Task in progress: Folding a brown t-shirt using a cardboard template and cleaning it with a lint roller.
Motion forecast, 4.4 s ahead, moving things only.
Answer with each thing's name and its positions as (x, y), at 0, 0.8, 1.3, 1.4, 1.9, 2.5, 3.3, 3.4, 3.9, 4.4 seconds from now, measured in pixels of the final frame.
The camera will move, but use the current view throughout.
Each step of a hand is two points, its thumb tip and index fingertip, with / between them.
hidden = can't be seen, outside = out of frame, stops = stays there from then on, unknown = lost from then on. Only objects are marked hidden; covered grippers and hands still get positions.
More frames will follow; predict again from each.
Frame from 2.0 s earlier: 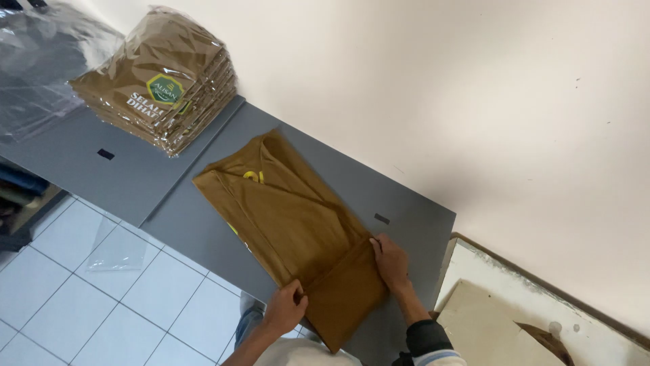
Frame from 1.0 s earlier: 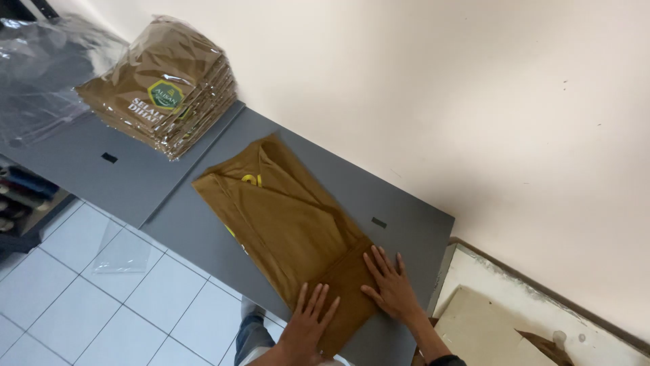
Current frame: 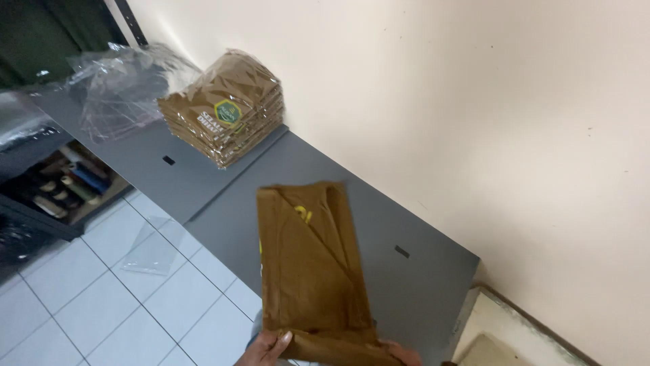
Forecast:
brown t-shirt: (313, 274) (314, 249) (315, 244) (314, 249) (314, 239) (315, 252) (303, 242) (302, 244) (305, 256) (310, 250)
left hand: (289, 334)/(293, 341) (289, 207)/(284, 206) (283, 203)/(280, 205) (281, 203)/(278, 205) (289, 194)/(275, 184) (261, 294)/(253, 281) (302, 282)/(303, 249) (297, 276)/(288, 242) (278, 218)/(270, 199) (283, 204)/(277, 201)
right hand: (385, 351)/(380, 349) (359, 232)/(369, 235) (363, 222)/(367, 223) (362, 222)/(366, 223) (360, 213)/(366, 221) (347, 308)/(351, 304) (308, 260)/(322, 237) (309, 262)/(325, 239) (359, 236)/(366, 229) (354, 219)/(360, 216)

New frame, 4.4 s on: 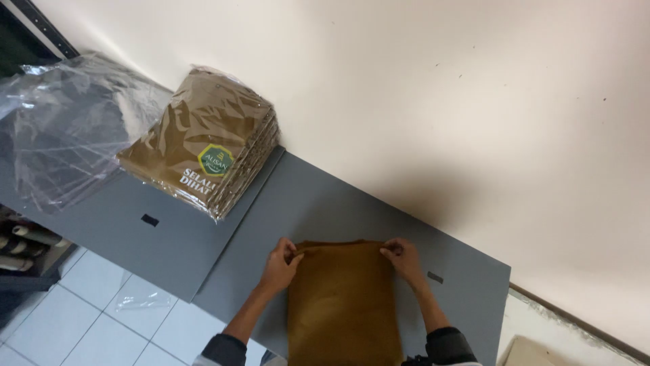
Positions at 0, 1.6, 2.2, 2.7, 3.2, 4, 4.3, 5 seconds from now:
brown t-shirt: (342, 303) (342, 309) (364, 309) (359, 309) (355, 309) (350, 305) (339, 304) (340, 300)
lint roller with red handle: hidden outside hidden hidden hidden outside (359, 340) (333, 330)
left hand: (300, 258)/(292, 255) outside/(365, 340) (342, 327)/(345, 289) (294, 296)/(283, 287) (298, 298)/(289, 286) (290, 310)/(277, 310) (285, 318)/(275, 296) (305, 301)/(325, 287)
right hand: (381, 254)/(385, 247) outside unknown

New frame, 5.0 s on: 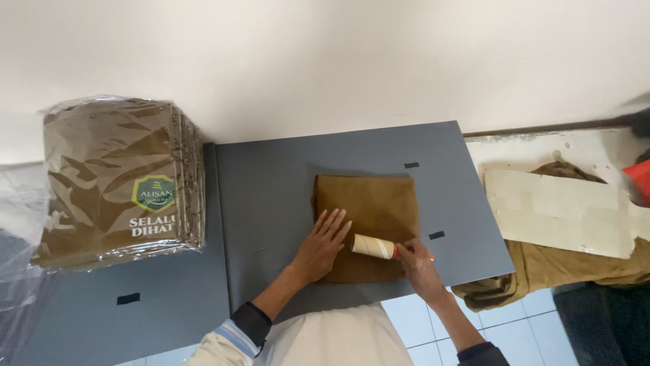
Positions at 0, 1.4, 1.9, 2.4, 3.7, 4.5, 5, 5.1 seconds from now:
lint roller with red handle: (380, 248) (425, 269) (427, 222) (423, 190) (374, 191) (342, 207) (363, 205) (362, 177)
left hand: (340, 249)/(348, 225) (354, 279)/(352, 238) (360, 267)/(360, 231) (371, 244)/(356, 209) (380, 260)/(348, 228) (382, 263)/(351, 230) (368, 252)/(327, 220) (367, 248)/(326, 216)
right hand: (396, 265)/(390, 257) (427, 291)/(430, 286) (438, 246)/(437, 242) (439, 215)/(435, 207) (404, 206)/(388, 191) (363, 197)/(353, 189) (393, 206)/(378, 194) (391, 191)/(379, 180)

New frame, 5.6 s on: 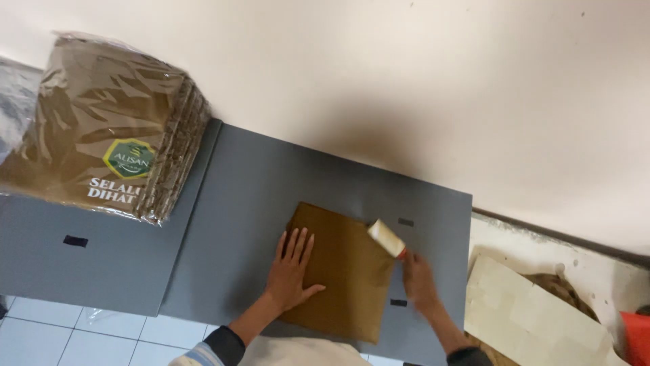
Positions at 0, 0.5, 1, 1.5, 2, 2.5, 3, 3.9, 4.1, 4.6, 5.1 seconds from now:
brown t-shirt: (337, 271) (336, 273) (334, 281) (332, 277) (330, 279) (322, 273) (322, 276) (340, 261) (342, 252) (339, 247) (341, 255)
lint roller with red handle: (390, 242) (417, 242) (417, 258) (389, 334) (389, 344) (381, 316) (379, 310) (412, 259) (361, 289) (396, 294) (377, 295)
left hand: (324, 289)/(309, 239) (324, 290)/(311, 238) (324, 285)/(317, 240) (353, 293)/(370, 270) (298, 343)/(318, 303) (247, 309)/(286, 302) (262, 315)/(273, 310) (307, 274)/(311, 241) (295, 309)/(307, 283) (291, 328)/(299, 301) (308, 297)/(309, 287)
right hand: (407, 270)/(404, 258) (426, 275)/(424, 269) (427, 285)/(426, 279) (403, 355)/(400, 346) (384, 362)/(391, 358) (356, 336)/(366, 350) (357, 336)/(368, 347) (397, 275)/(397, 285) (356, 317)/(359, 317) (391, 325)/(394, 322) (375, 329)/(378, 324)

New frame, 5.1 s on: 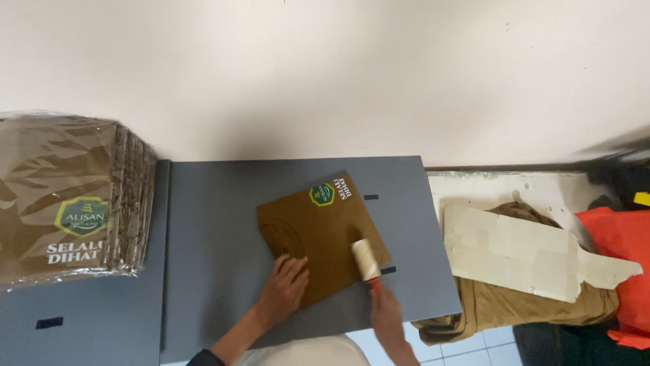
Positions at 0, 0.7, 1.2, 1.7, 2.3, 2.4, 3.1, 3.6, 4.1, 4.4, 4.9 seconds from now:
brown t-shirt: (322, 239) (317, 240) (320, 238) (323, 237) (317, 234) (315, 235) (317, 234) (310, 232) (314, 241) stops
lint roller with red handle: (368, 264) (322, 304) (346, 271) (353, 231) (330, 205) (321, 206) (321, 198) (309, 217) (317, 257) (321, 246) (343, 218)
left hand: (306, 288)/(304, 278) (271, 263)/(269, 250) (273, 266)/(267, 257) (298, 242)/(288, 220) (264, 236)/(263, 206) (262, 237)/(262, 208) (262, 238)/(259, 210) (281, 247)/(269, 216) (296, 269)/(288, 228) (285, 240)/(282, 221) (256, 214)/(254, 209)
right hand: (376, 295)/(378, 290) (344, 319)/(344, 307) (356, 298)/(356, 288) (358, 260)/(365, 252) (336, 230)/(338, 221) (335, 227)/(337, 219) (336, 221)/(338, 212) (329, 237)/(330, 226) (343, 270)/(345, 265) (342, 263)/(344, 255) (348, 243)/(349, 238)

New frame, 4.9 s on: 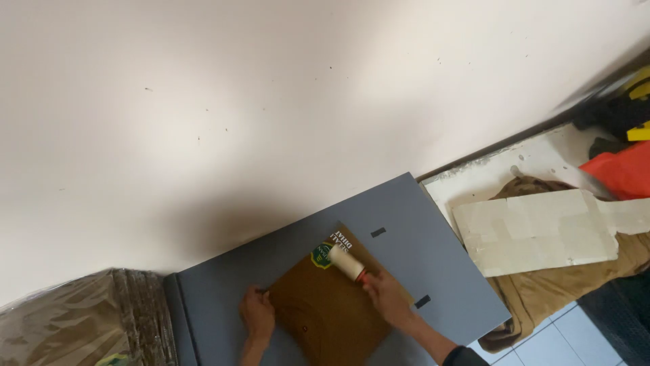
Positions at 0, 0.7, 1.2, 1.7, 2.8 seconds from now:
brown t-shirt: (335, 300) (335, 308) (329, 311) (328, 296) (318, 324)
lint roller with red handle: (350, 265) (359, 334) (401, 308) (492, 262) (520, 230)
left hand: (266, 295)/(263, 290) outside/(332, 321) outside/(324, 334) outside/(333, 351) outside/(401, 350)
right hand: (365, 290)/(364, 283) (388, 347)/(388, 334) (411, 335)/(416, 344) (493, 289)/(497, 296) (491, 255)/(494, 245)

